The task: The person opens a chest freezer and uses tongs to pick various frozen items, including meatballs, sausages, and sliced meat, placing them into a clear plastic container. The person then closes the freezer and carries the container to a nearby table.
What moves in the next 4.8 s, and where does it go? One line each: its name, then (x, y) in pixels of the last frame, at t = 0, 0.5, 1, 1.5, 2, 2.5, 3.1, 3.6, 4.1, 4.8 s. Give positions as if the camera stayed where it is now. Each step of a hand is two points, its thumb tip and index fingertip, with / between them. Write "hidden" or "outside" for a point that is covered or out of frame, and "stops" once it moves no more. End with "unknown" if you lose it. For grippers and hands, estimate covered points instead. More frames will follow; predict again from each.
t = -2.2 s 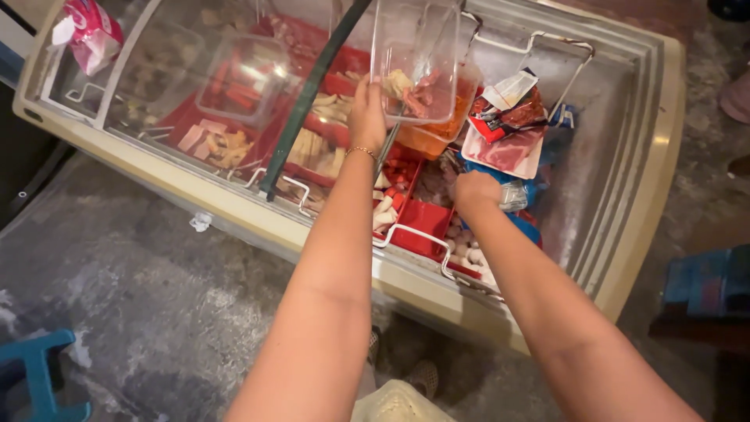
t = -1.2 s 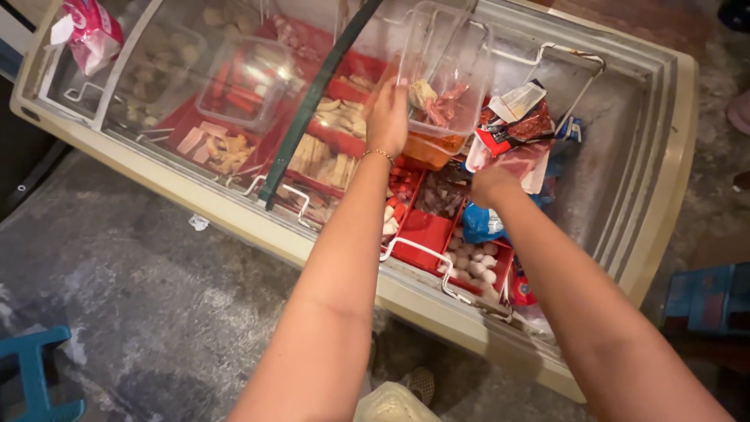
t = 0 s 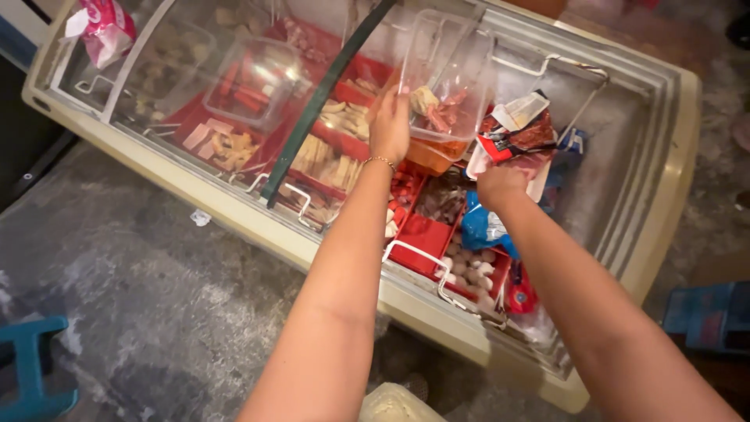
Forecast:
clear plastic container of mixed food: (445, 80) (439, 77) (410, 80) (420, 90) (436, 87) (437, 88) (439, 85) (426, 81) (440, 84) (449, 85)
metal tongs: (464, 181) (480, 175) (522, 161) (476, 183) (450, 164) (448, 169) (466, 169) (493, 150) (462, 174) (455, 190)
left hand: (404, 91)/(400, 87) (399, 94)/(391, 85) (372, 98)/(371, 95) (381, 110)/(375, 99) (389, 104)/(385, 98) (390, 100)/(387, 94) (396, 98)/(392, 93) (391, 95)/(386, 90) (398, 96)/(394, 89) (405, 94)/(401, 90)
right hand: (490, 191)/(491, 186) (513, 188)/(522, 173) (563, 175)/(568, 167) (496, 193)/(490, 179) (452, 162)/(466, 166) (457, 162)/(464, 164) (499, 160)/(500, 159) (539, 152)/(540, 141) (481, 181)/(482, 182) (473, 190)/(476, 191)

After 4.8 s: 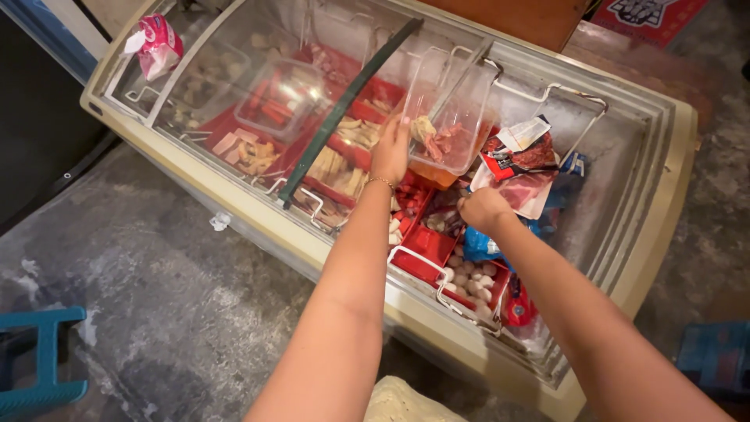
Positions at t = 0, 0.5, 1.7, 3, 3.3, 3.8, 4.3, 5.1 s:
clear plastic container of mixed food: (446, 113) (443, 113) (448, 117) (430, 109) (428, 107) (449, 124) (426, 108) (392, 130)
metal tongs: (455, 211) (454, 216) (456, 228) (492, 188) (542, 158) (518, 106) (507, 67) (486, 98)
left hand: (405, 120)/(402, 116) (405, 122)/(402, 118) (408, 121)/(404, 114) (393, 124)/(387, 117) (394, 122)/(389, 116) (415, 127)/(415, 124) (385, 120)/(384, 119) (351, 144)/(357, 139)
right hand: (472, 211)/(475, 212) (475, 219)/(478, 222) (477, 234)/(485, 221) (533, 205)/(545, 196) (585, 183)/(598, 174) (561, 141)/(568, 135) (524, 130)/(531, 139) (490, 152)/(495, 160)

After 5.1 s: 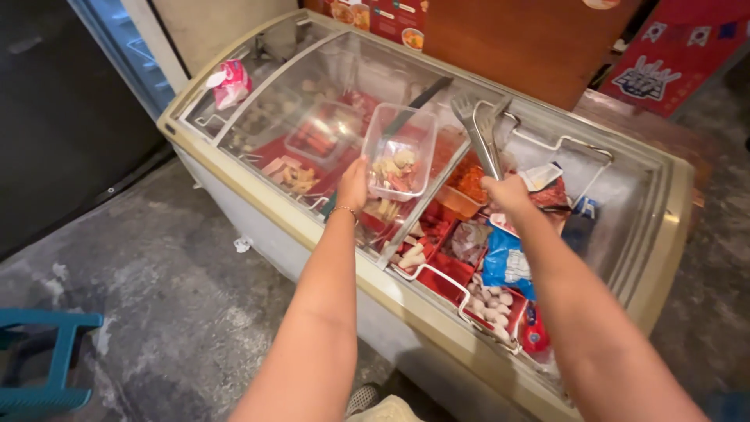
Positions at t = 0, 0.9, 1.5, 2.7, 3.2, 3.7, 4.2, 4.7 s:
clear plastic container of mixed food: (400, 152) (388, 193) (402, 191) (485, 160) (474, 139) (458, 135) (363, 148) (253, 149)
metal tongs: (482, 136) (448, 155) (472, 170) (548, 182) (556, 179) (559, 166) (463, 139) (343, 120)
sliding glass freezer lid with silver handle: (349, 141) (353, 160) (381, 172) (441, 172) (444, 161) (504, 196) stops
left hand: (363, 158)/(369, 157) (351, 204)/(356, 202) (363, 201)/(362, 198) (453, 150)/(451, 155) (443, 131)/(447, 137) (422, 128)/(423, 133) (327, 157)/(328, 156) (213, 163)/(226, 164)
right hand: (482, 182)/(486, 189) (432, 201)/(455, 200) (461, 217)/(486, 215) (539, 226)/(586, 204) (545, 227)/(593, 204) (569, 211)/(593, 196) (476, 185)/(487, 168) (361, 157)/(366, 153)

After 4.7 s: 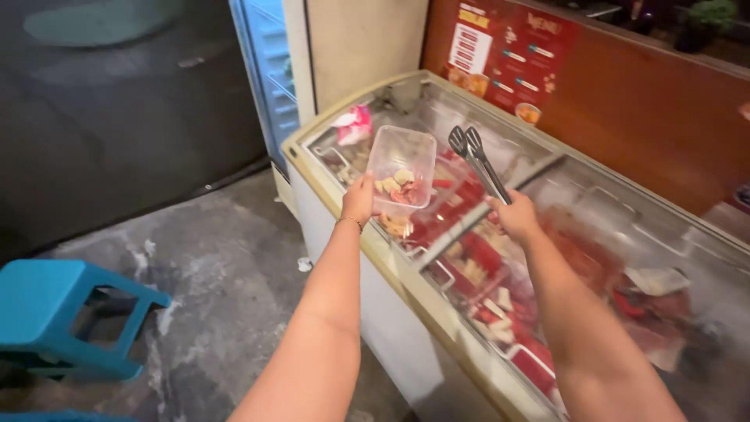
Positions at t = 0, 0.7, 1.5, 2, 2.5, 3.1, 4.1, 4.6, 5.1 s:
clear plastic container of mixed food: (401, 169) (377, 135) (316, 66) (313, 40) (311, 45) (294, 33) (316, 46) (348, 72) (364, 69)
metal tongs: (480, 164) (469, 141) (402, 75) (369, 56) (341, 42) (336, 42) (356, 56) (393, 87) (409, 105)
sliding glass freezer lid with dark green handle: (416, 164) (416, 164) (416, 164) (416, 164) (360, 78) (357, 81) (383, 111) (420, 147) (450, 159)
left hand: (370, 172)/(373, 176) (353, 144)/(357, 147) (305, 78)/(312, 85) (306, 59)/(311, 64) (304, 56)/(307, 62) (290, 47)/(295, 54) (312, 60)/(316, 67) (345, 80)/(346, 85) (363, 80)/(366, 88)
right hand: (488, 197)/(491, 196) (476, 173)/(478, 175) (403, 104)/(405, 108) (373, 90)/(384, 85) (355, 75)/(361, 61) (347, 75)/(355, 57) (364, 84)/(375, 75) (398, 112)/(410, 106) (414, 126)/(423, 119)

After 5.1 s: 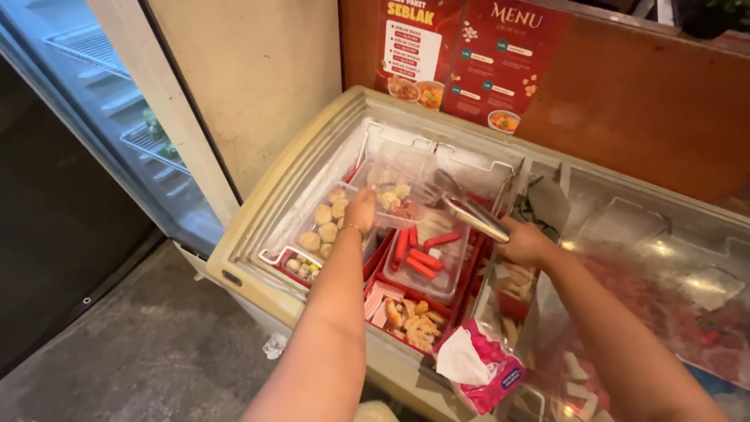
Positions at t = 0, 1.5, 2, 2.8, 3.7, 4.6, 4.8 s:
clear plastic container of mixed food: (396, 188) (451, 273) stops
metal tongs: (465, 207) (426, 140) (411, 141) (427, 135) (461, 131) (471, 86) (445, 119)
sliding glass freezer lid with dark green handle: (592, 293) (595, 261) stops
clear lidded tub of meatballs: hidden (401, 175) (398, 176) (403, 164) (419, 161) (415, 132) (394, 162)
left hand: (374, 185)/(374, 188) (369, 169)/(366, 169) (366, 193)/(365, 191) (369, 175)/(367, 167) (370, 168)/(365, 174) (380, 146)/(378, 144) (359, 173)/(360, 153)
right hand: (497, 244)/(497, 224) (431, 176)/(442, 170) (424, 175)/(435, 166) (421, 178)/(434, 169) (446, 173)/(459, 168) (453, 142)/(457, 143) (428, 173)/(433, 170)

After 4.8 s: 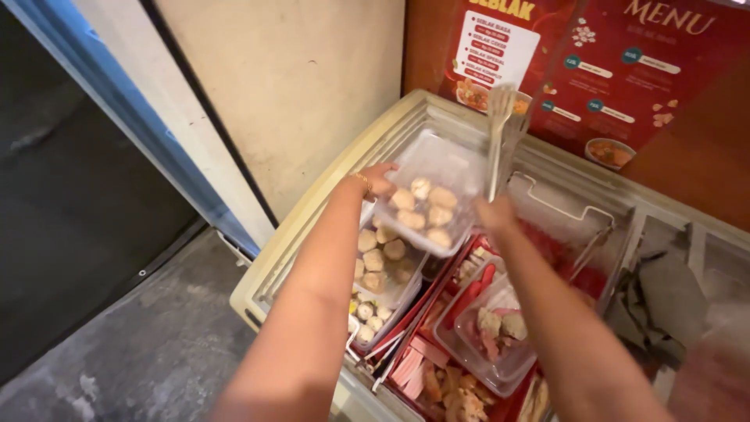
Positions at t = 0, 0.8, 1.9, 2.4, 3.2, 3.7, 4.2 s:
metal tongs: (504, 141) (440, 202) (447, 153) (434, 152) (442, 141) (476, 137) (558, 152)
clear lidded tub of meatballs: (431, 193) (382, 244) (346, 232) stops
clear tub of brown chicken feet: (434, 265) (434, 265) (406, 215) (408, 195) (415, 186) (439, 198) (489, 216)
left hand: (394, 191)/(400, 167) (371, 200)/(373, 191) (394, 183)/(390, 184) (392, 174)/(389, 167) (394, 164)/(395, 154) (420, 173)/(417, 172) (469, 175)/(464, 175)
right hand: (474, 200)/(480, 197) (412, 239)/(423, 238) (459, 195)/(466, 190) (449, 191)/(457, 185) (441, 194)/(459, 180) (463, 187)/(481, 181) (531, 210)/(546, 207)

